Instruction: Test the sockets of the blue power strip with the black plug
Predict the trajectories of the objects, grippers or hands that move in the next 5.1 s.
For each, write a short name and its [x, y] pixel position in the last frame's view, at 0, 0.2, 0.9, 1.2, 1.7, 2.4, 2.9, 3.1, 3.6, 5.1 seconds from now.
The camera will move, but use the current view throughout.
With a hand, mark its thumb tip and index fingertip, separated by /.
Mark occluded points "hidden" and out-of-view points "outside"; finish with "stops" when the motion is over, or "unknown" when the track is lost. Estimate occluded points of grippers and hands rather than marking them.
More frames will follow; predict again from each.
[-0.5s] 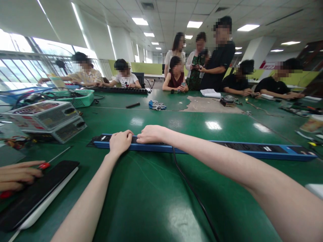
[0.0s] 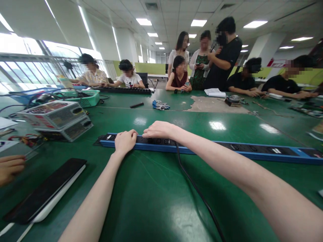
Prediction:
black plug with cord: [147, 136] [146, 137] [201, 121] [209, 128] [185, 139] [183, 142] [178, 142] stops
left hand: [135, 133]/[136, 135] [135, 133]/[136, 135] [140, 132]/[141, 133] [161, 136]/[163, 134] [163, 139]/[164, 137] stops
right hand: [149, 136]/[148, 137] [148, 137]/[147, 138] [206, 122]/[204, 116] [211, 126]/[209, 124] [184, 136]/[185, 136] [181, 138]/[182, 138] [179, 139]/[179, 138] [178, 140]/[179, 138] [178, 139]/[179, 138] [176, 141]/[180, 141]

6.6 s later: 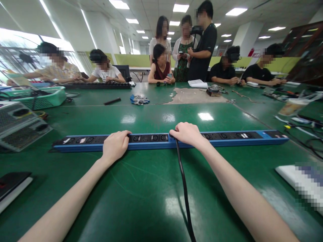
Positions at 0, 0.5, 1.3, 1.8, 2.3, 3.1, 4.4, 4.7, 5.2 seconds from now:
left hand: [127, 136]/[131, 134] [127, 137]/[131, 134] [127, 137]/[130, 134] [154, 147]/[161, 135] [159, 152]/[169, 138] stops

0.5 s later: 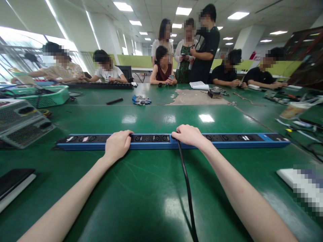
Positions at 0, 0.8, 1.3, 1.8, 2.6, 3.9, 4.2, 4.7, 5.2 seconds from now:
left hand: [130, 136]/[133, 134] [129, 136]/[133, 134] [157, 147]/[164, 135] [161, 152]/[172, 139] stops

